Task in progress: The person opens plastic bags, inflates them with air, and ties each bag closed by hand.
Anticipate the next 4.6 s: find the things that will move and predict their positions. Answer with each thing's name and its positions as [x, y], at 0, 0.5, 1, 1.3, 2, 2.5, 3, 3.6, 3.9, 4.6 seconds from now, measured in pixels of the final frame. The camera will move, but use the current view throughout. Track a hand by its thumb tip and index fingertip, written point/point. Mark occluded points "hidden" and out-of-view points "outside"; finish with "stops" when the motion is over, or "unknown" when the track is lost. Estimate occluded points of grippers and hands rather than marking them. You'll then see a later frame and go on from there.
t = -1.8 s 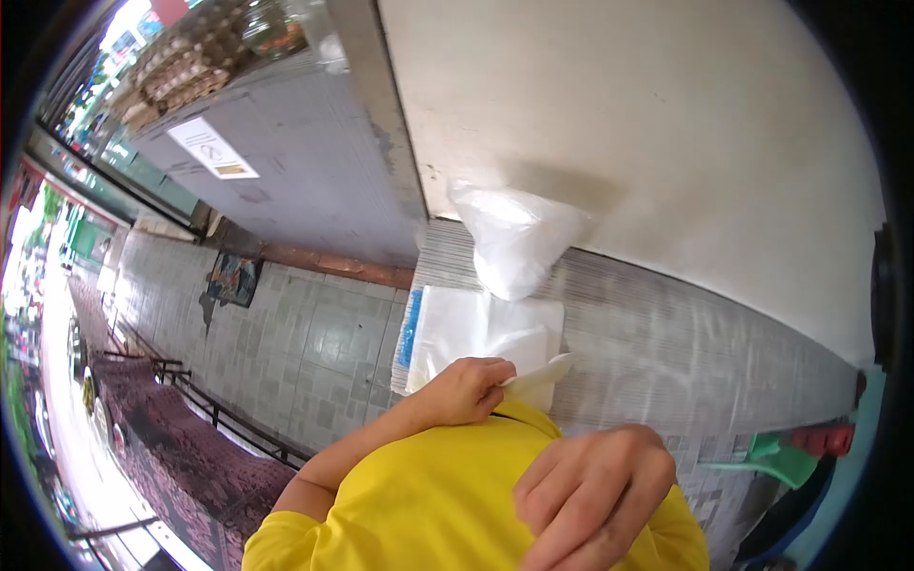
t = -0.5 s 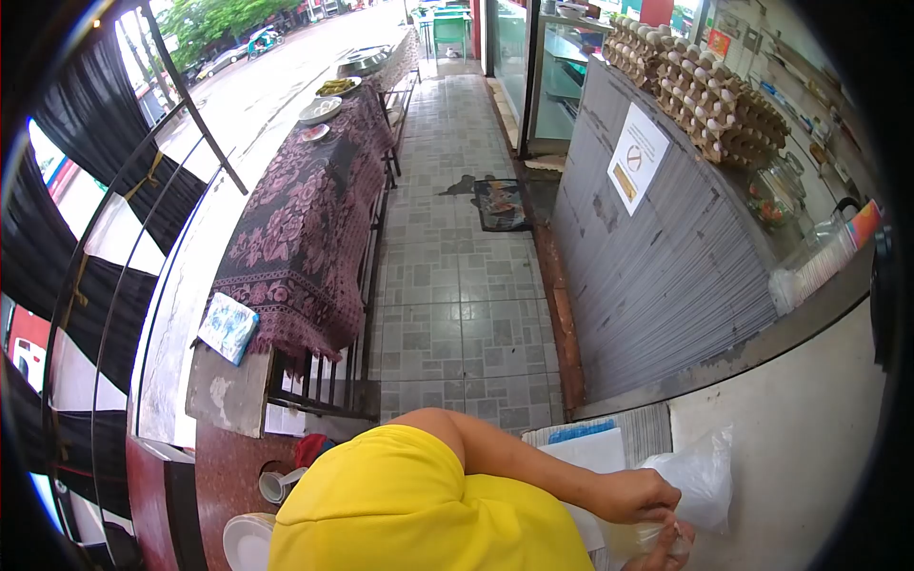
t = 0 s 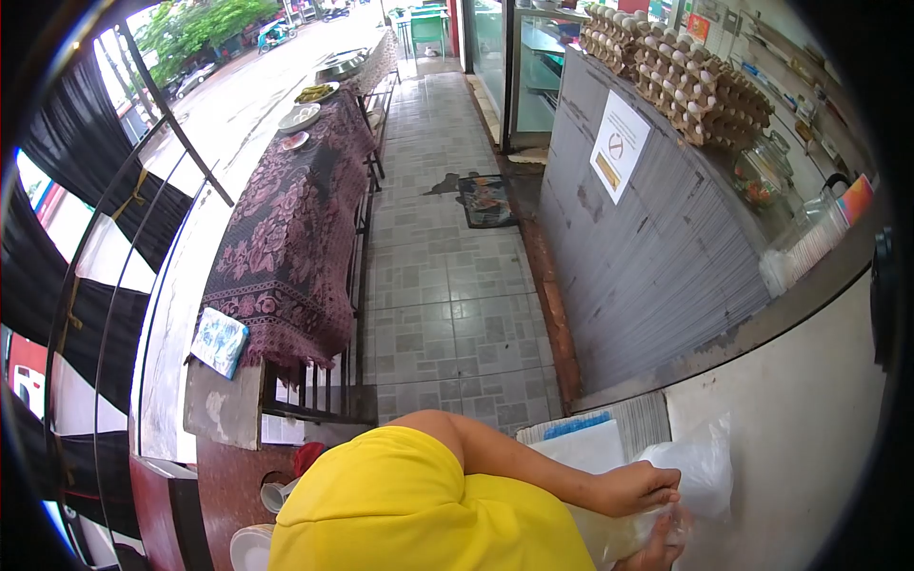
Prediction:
clear plastic bag: [631, 535] [619, 536] [639, 530] [644, 533] [645, 528] [656, 523] [648, 526] [648, 530] [657, 544] [669, 472]
left hand: [672, 504]/[662, 499] [664, 500]/[662, 493] [673, 495]/[667, 497] [680, 497]/[674, 500] [668, 507]/[660, 503] [686, 485]/[681, 485] [684, 506]/[683, 500] [689, 496]/[680, 498] [658, 520]/[651, 513] [664, 438]/[668, 452]
right hand: [666, 519]/[672, 511] [664, 511]/[670, 500] [674, 512]/[673, 509] [680, 515]/[679, 510] [681, 513]/[683, 510] [693, 529]/[691, 523] [686, 519]/[688, 515] [686, 519]/[680, 528] [697, 543]/[691, 548] [661, 498]/[656, 490]

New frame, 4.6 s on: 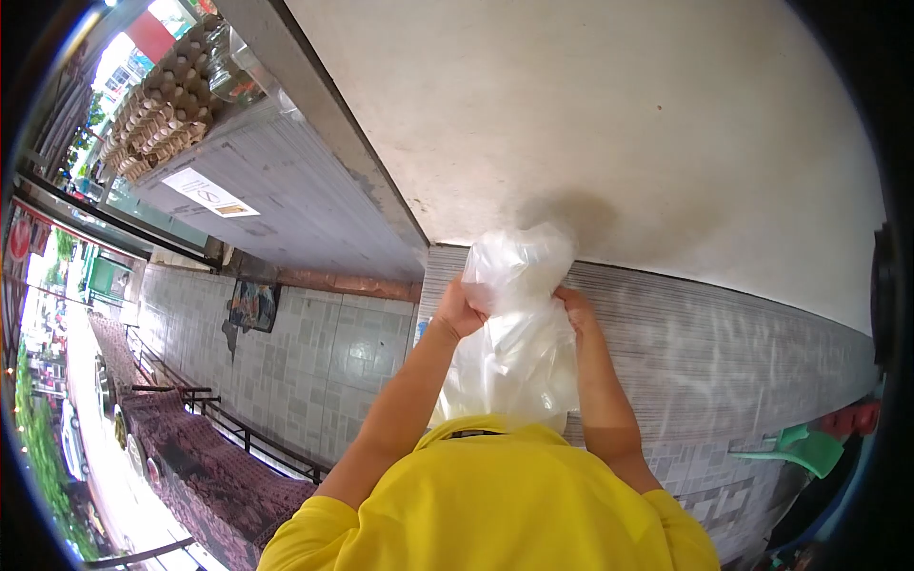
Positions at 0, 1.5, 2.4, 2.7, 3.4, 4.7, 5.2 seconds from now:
clear plastic bag: hidden [499, 413] [506, 419] [517, 412] [513, 298] [508, 275] [508, 275]
left hand: [469, 268]/[486, 271] [488, 360]/[480, 347] [495, 331]/[500, 344] [510, 371]/[489, 388] [463, 261]/[486, 249] [504, 349]/[498, 347] [498, 370]/[486, 372]
right hand: [549, 283]/[539, 284] [531, 330]/[525, 337] [519, 346]/[526, 352] [554, 329]/[556, 338] [569, 260]/[559, 259] [516, 351]/[512, 339] [507, 369]/[505, 364]

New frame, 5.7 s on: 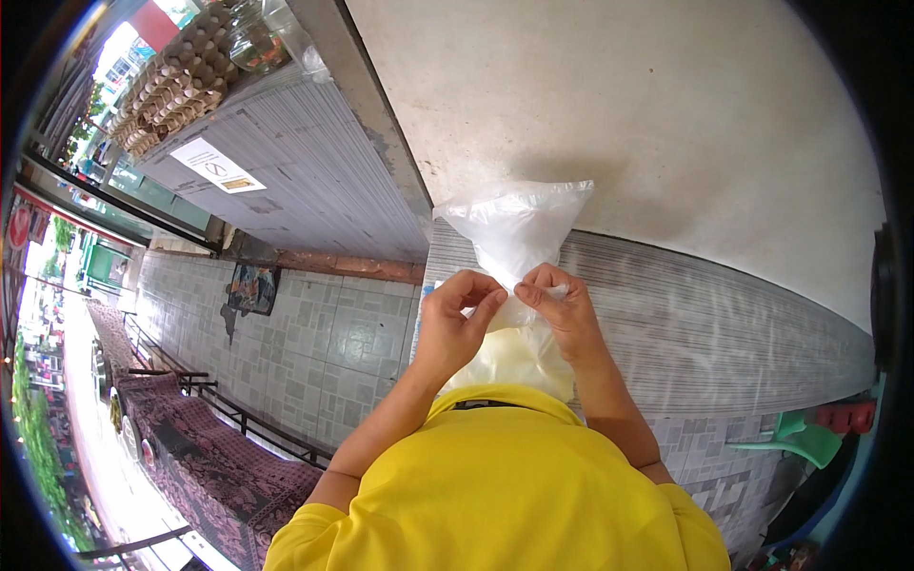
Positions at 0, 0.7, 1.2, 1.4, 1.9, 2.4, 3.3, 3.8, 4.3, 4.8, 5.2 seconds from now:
clear plastic bag: [517, 350] [516, 348] [517, 345] [516, 345] [515, 347] [518, 335] [511, 258] [528, 237] [527, 220] stops
clear plastic bag: hidden hidden hidden hidden hidden hidden hidden hidden [540, 315] [509, 343] [514, 344]
left hand: [498, 294]/[495, 292] [509, 299]/[504, 296] [502, 293]/[496, 290] [496, 288]/[493, 287] [510, 288]/[506, 292] [497, 265]/[500, 277] [470, 214]/[499, 196] [485, 242]/[502, 234] [529, 296]/[520, 286] [486, 290]/[488, 294] [498, 292]/[494, 290]
right hand: [521, 291]/[531, 301] [536, 273]/[533, 301] [520, 295]/[520, 295] [519, 296]/[523, 299] [526, 288]/[531, 296] [532, 294]/[543, 296] [588, 201]/[579, 209] [552, 229]/[548, 238] [579, 254]/[566, 273] [517, 307]/[517, 298] [517, 301]/[525, 307]

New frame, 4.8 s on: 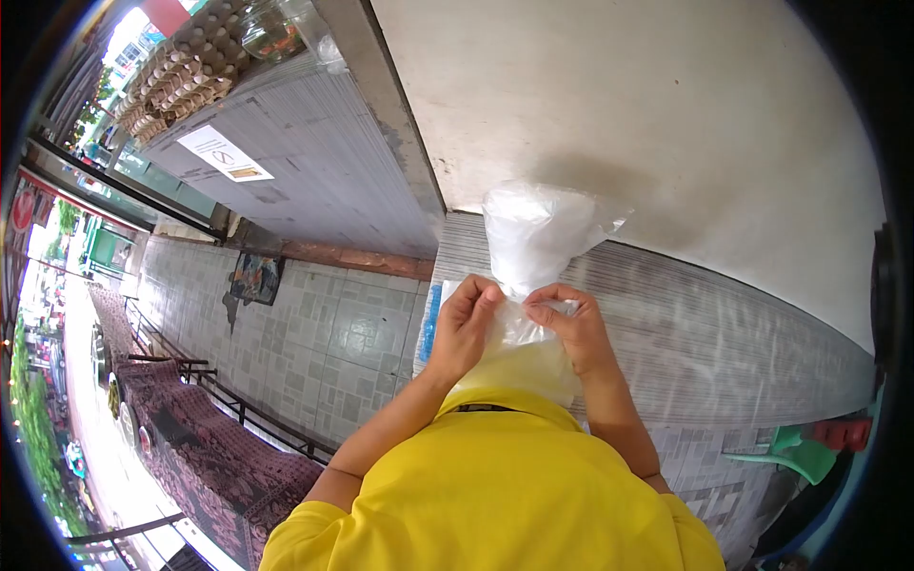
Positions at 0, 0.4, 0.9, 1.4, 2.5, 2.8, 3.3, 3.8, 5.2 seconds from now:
clear plastic bag: [520, 350] [527, 352] [527, 354] [532, 351] [540, 351] [545, 308] [540, 241] [540, 240] [545, 225]
left hand: [499, 295]/[501, 299] [512, 298]/[507, 296] [509, 293]/[508, 294] [487, 263]/[498, 273] [515, 311]/[509, 321] [453, 260]/[500, 243] [490, 247]/[507, 243] [487, 254]/[494, 256] [517, 309]/[513, 307]
right hand: [530, 315]/[531, 305] [531, 309]/[539, 315] [537, 299]/[534, 309] [567, 286]/[563, 314] [591, 292]/[590, 300] [615, 271]/[608, 270] [564, 241]/[557, 241] [577, 253]/[572, 255] [530, 313]/[528, 310]

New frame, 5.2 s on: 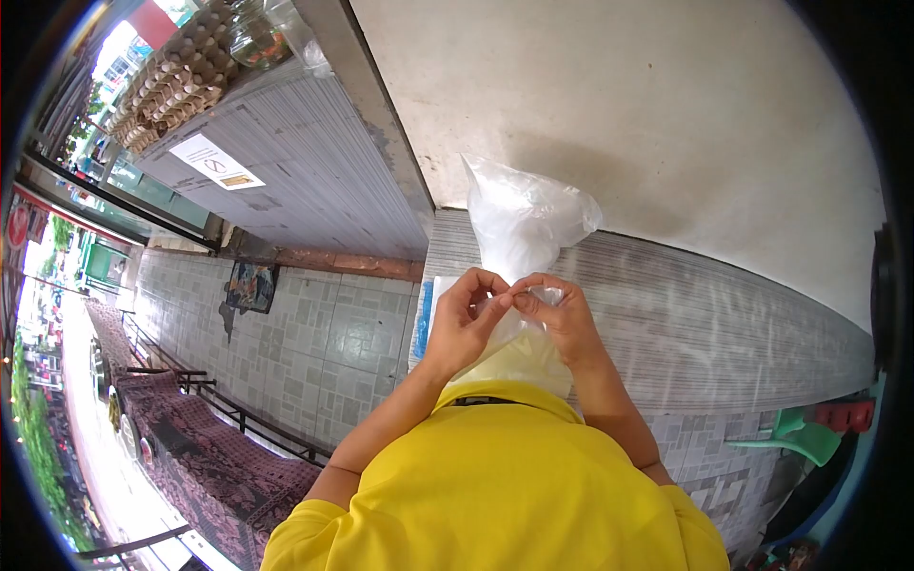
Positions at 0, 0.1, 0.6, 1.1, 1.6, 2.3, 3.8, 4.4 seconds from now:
clear plastic bag: [514, 345] [514, 345] [514, 340] [516, 341] [518, 346] [518, 340] [523, 334] [527, 260]
left hand: [504, 294]/[500, 293] [504, 292]/[498, 292] [500, 289]/[494, 289] [500, 289]/[493, 291] [513, 295]/[510, 288] [499, 276]/[500, 281] [512, 276]/[508, 285] [453, 173]/[490, 154]
right hand: [517, 297]/[515, 294] [517, 295]/[515, 293] [510, 293]/[515, 289] [516, 288]/[521, 295] [532, 276]/[531, 297] [532, 294]/[538, 291] [546, 273]/[560, 288] [610, 222]/[597, 225]

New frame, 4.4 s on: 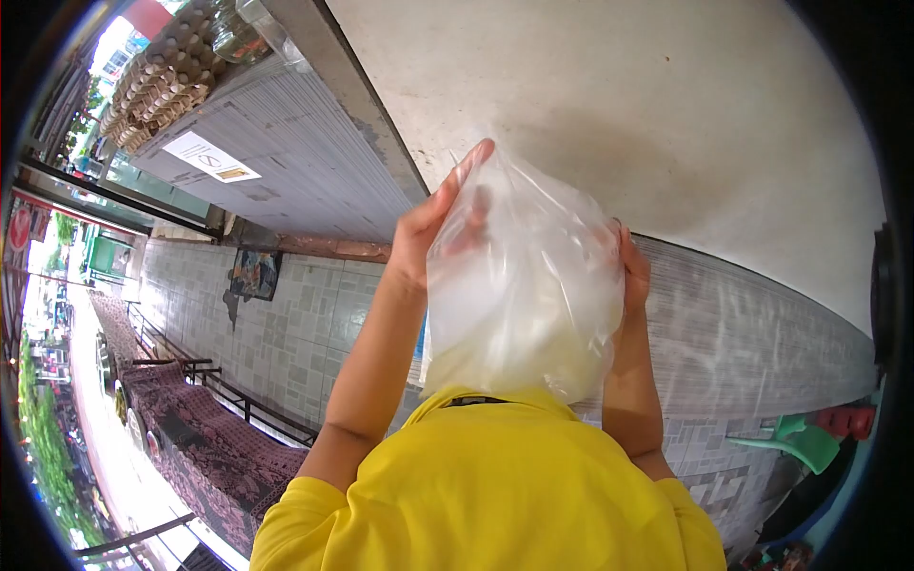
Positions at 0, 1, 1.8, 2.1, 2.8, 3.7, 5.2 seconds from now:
clear plastic bag: [523, 271] [515, 222] [515, 222] [515, 222] [515, 222] hidden hidden
clear plastic bag: hidden [537, 324] [503, 360] [502, 356] [510, 349] [520, 268] [507, 230]
left hand: [438, 181]/[482, 156] [473, 287]/[470, 279] [495, 305]/[492, 302] [489, 295]/[484, 299] [495, 293]/[492, 304] [455, 230]/[485, 191] [499, 298]/[499, 302]
right hand: [615, 230]/[601, 233] [569, 260]/[559, 273] [504, 314]/[506, 311] [502, 309]/[514, 317] [559, 281]/[555, 304] [605, 198]/[595, 204] [517, 305]/[518, 309]

